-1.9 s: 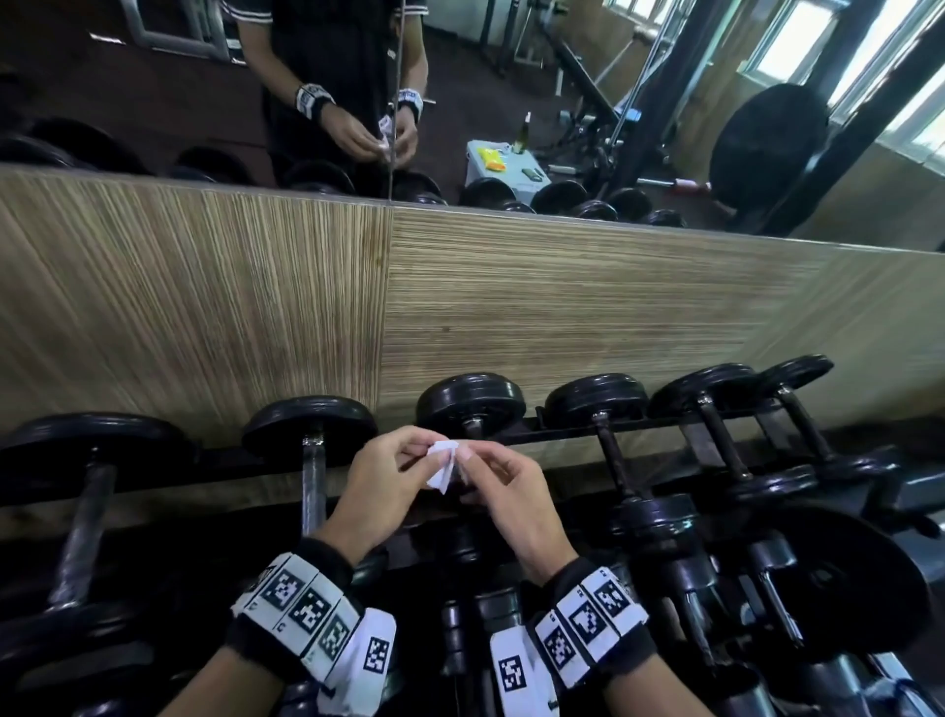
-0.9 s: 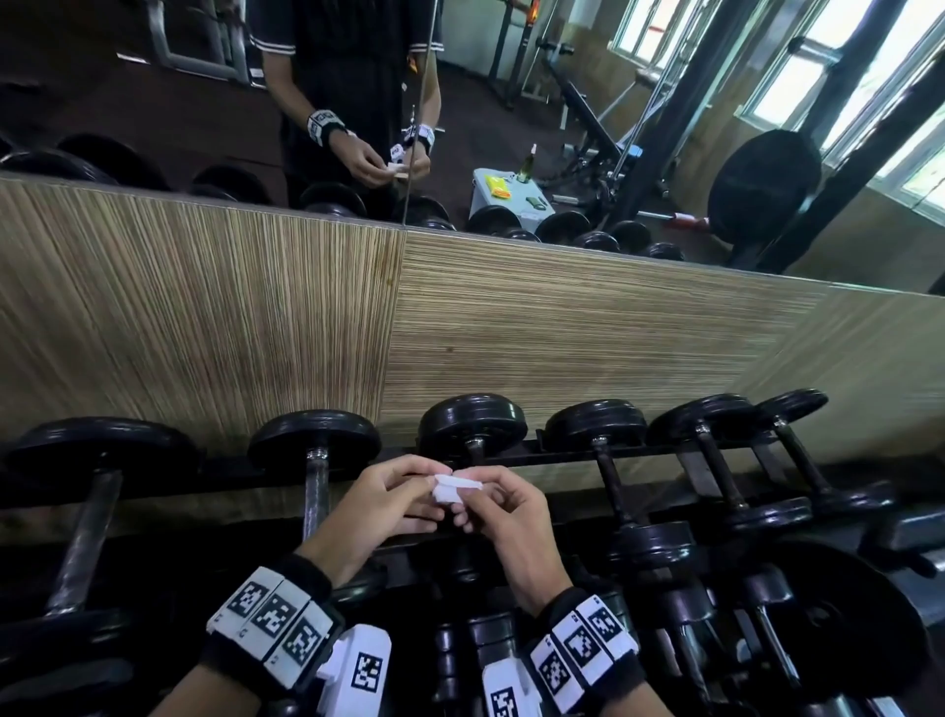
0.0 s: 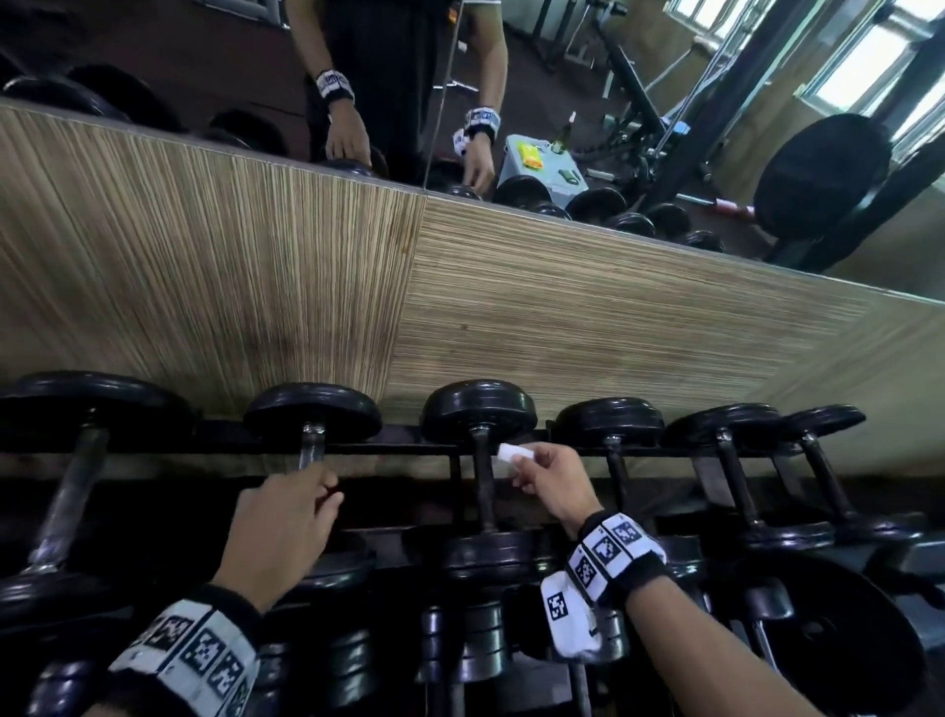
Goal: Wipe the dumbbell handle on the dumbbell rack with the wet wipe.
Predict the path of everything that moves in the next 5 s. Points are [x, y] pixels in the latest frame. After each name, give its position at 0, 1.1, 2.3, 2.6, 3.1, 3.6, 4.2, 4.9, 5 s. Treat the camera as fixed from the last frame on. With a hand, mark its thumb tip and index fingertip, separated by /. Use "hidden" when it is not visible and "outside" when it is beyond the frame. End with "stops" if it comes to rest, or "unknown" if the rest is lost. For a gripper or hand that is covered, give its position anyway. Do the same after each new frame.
white wet wipe: [515, 454] [486, 436] [479, 440] [498, 451] [499, 442] [508, 444] [497, 441] [496, 450] [497, 462]
left hand: [340, 497]/[336, 490] [317, 489]/[322, 496] stops
right hand: [515, 458]/[509, 460] [495, 433]/[483, 430] [489, 442]/[477, 433] [498, 454]/[494, 447] [505, 440]/[497, 435] [515, 445]/[508, 436] [492, 450]/[485, 449] [491, 458]/[475, 455] [495, 467]/[480, 463]

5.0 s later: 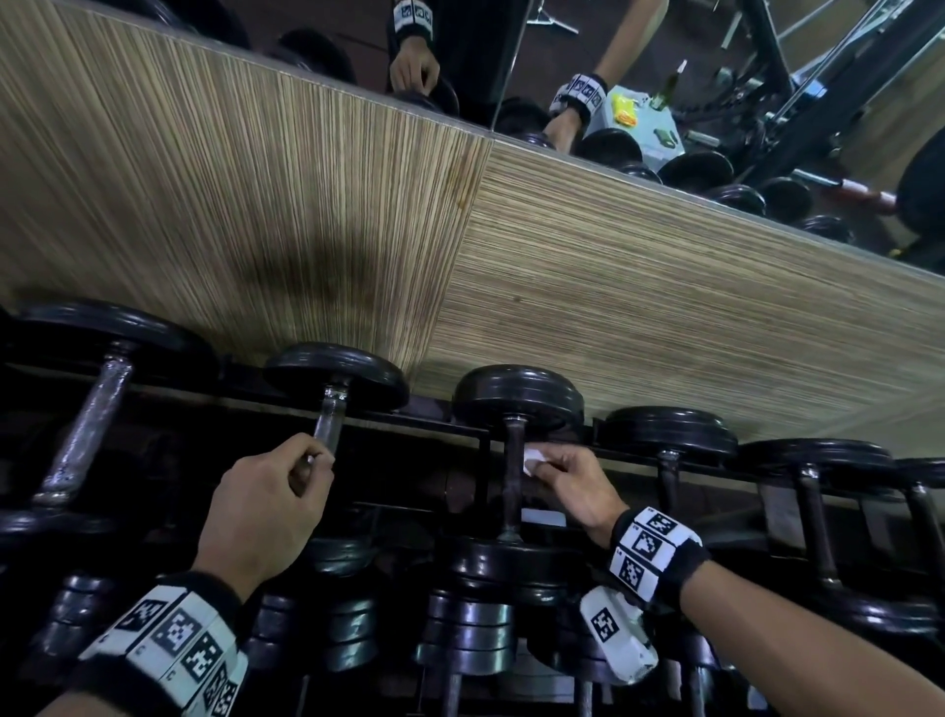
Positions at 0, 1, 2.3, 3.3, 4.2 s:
white wet wipe: [532, 460] [530, 470] [532, 515] stops
right hand: [529, 464]/[512, 457] [524, 476]/[509, 477] [529, 524]/[517, 515] [538, 515]/[533, 514] [540, 513]/[531, 504]

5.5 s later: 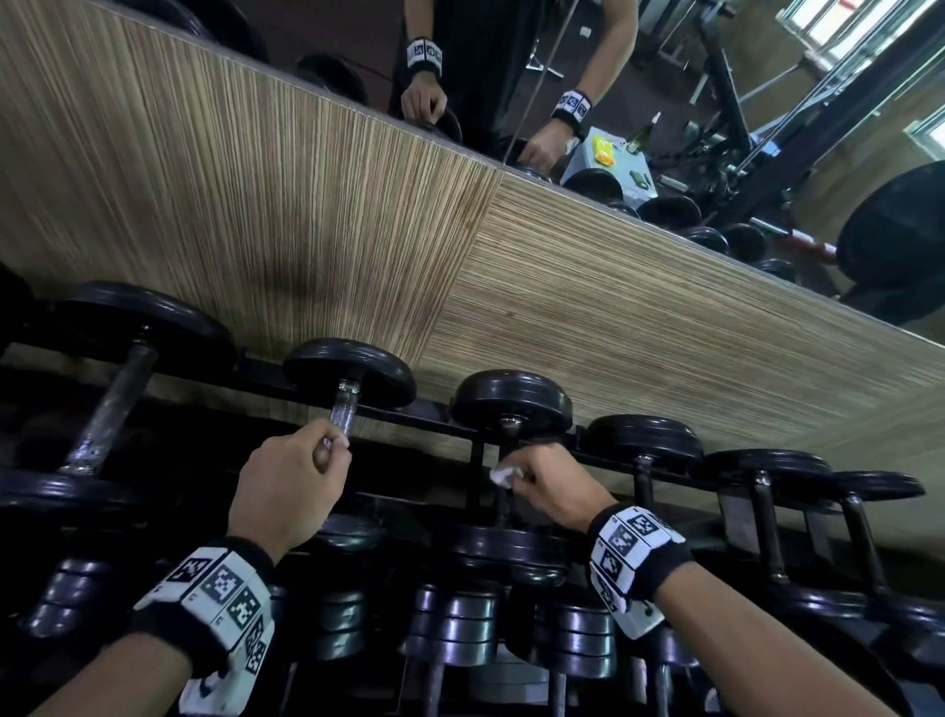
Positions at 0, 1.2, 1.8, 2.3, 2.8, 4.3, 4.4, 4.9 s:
white wet wipe: [505, 476] [509, 492] [491, 433] [487, 475] [489, 496] [485, 474] [484, 475] [484, 490]
left hand: [341, 443]/[346, 455] [501, 500]/[503, 460] [488, 437]/[486, 449] [485, 465]/[489, 487] [486, 496]/[491, 512] [480, 473]/[497, 471] [483, 475]/[498, 474] [488, 497]/[492, 486]
right hand: [509, 481]/[497, 485] [513, 498]/[512, 487] [555, 478]/[547, 480] stops

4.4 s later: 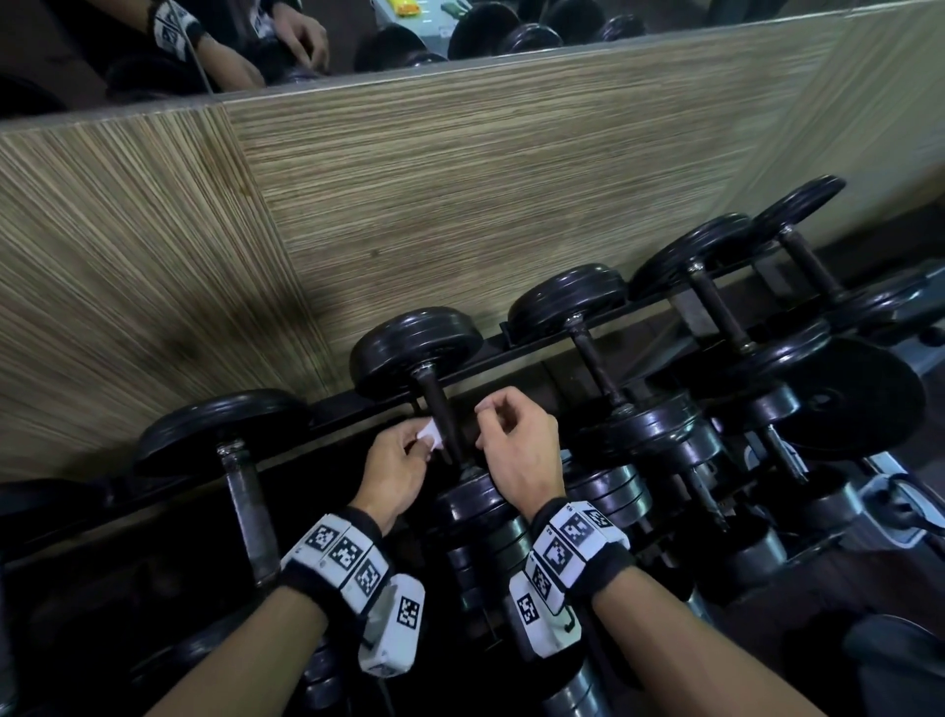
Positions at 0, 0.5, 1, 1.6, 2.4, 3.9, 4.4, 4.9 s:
white wet wipe: [430, 435] [439, 447] [444, 466] [430, 427] [441, 466] [294, 547] [280, 563] [245, 580]
left hand: [428, 436]/[442, 424] [445, 452]/[446, 437] [449, 474]/[456, 477] [438, 438]/[453, 424] [440, 466]/[456, 464] [30, 616]/[16, 624] stops
right hand: [484, 407]/[478, 418] [487, 406]/[480, 418] [488, 405]/[482, 419] [487, 405]/[481, 418] [486, 407]/[479, 419] [287, 557]/[297, 562] [269, 568]/[292, 571] [248, 577]/[240, 587]

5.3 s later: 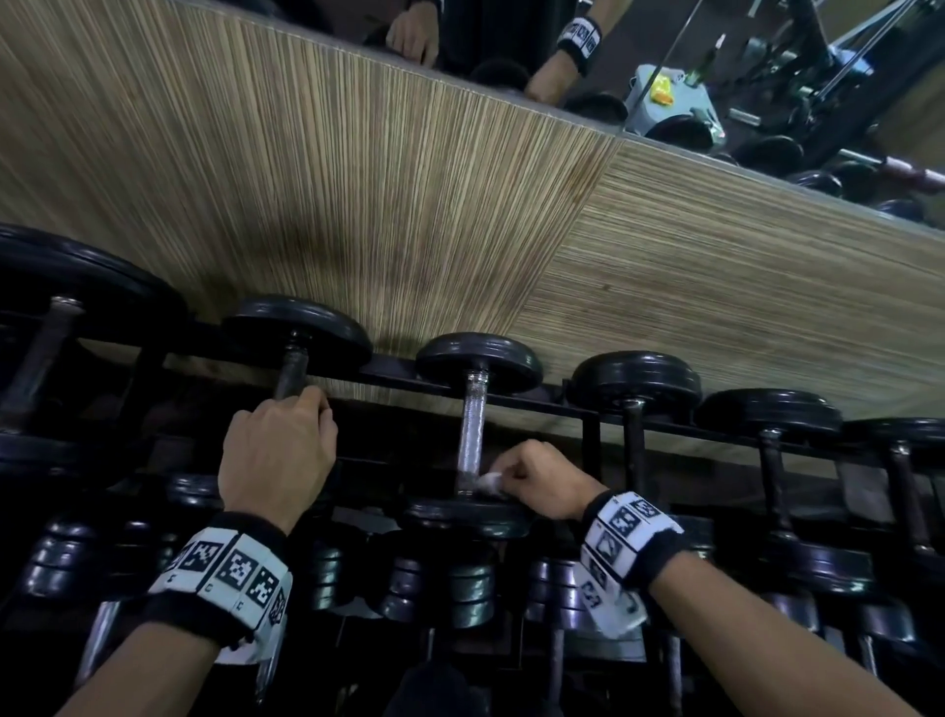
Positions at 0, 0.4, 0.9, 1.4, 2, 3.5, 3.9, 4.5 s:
white wet wipe: [489, 482] [489, 488] [485, 487] [486, 485] [475, 485] [445, 476] [449, 471] [449, 468]
left hand: [325, 419]/[313, 420] [324, 418]/[314, 421] [324, 420]/[315, 422] [323, 421]/[312, 423] [325, 423]/[315, 423] [453, 478]/[460, 483] stops
right hand: [487, 482]/[491, 495] [485, 486]/[488, 497] [490, 486]/[484, 489] [482, 483]/[485, 496] [482, 482]/[478, 485] [503, 469]/[484, 472] stops

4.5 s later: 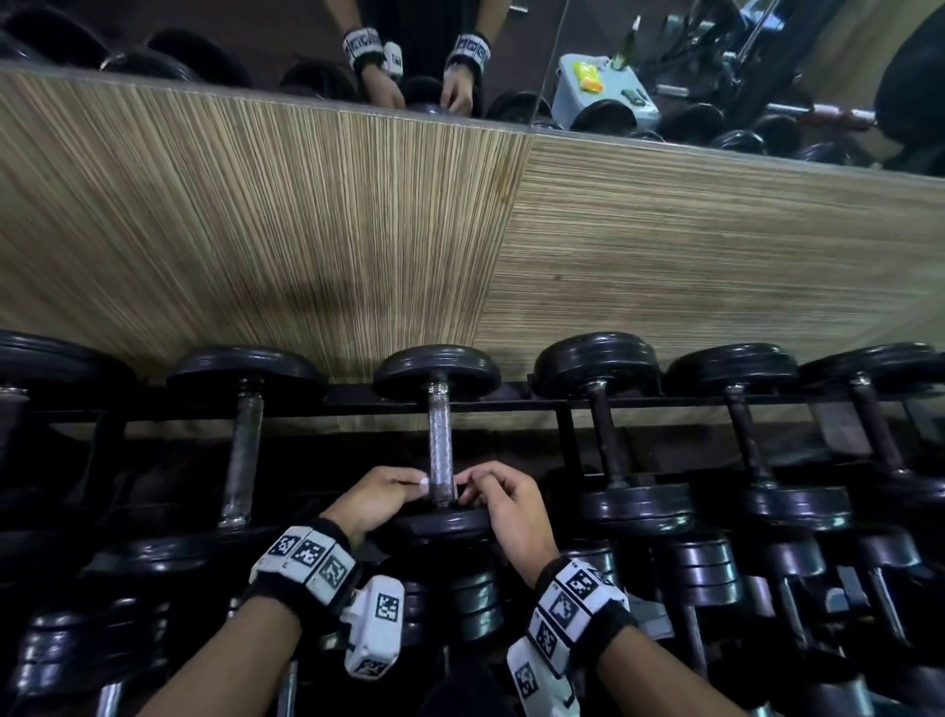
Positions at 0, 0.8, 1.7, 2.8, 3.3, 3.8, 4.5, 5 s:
white wet wipe: [424, 483] [451, 465] [462, 403] [458, 402] [453, 397] [457, 406] [436, 423] [421, 407]
left hand: [429, 492]/[440, 496] [438, 462]/[436, 452] [416, 459]/[428, 454] [413, 460]/[428, 455] [413, 460]/[428, 456] [412, 460]/[429, 454] [429, 431]/[435, 417] [424, 413]/[429, 412]
right hand: [477, 476]/[455, 482] [459, 472]/[457, 476] [460, 396]/[454, 419] [463, 397]/[456, 419] [461, 397]/[452, 399] [458, 403]/[446, 415] [449, 422]/[430, 416] [465, 422]/[448, 424]

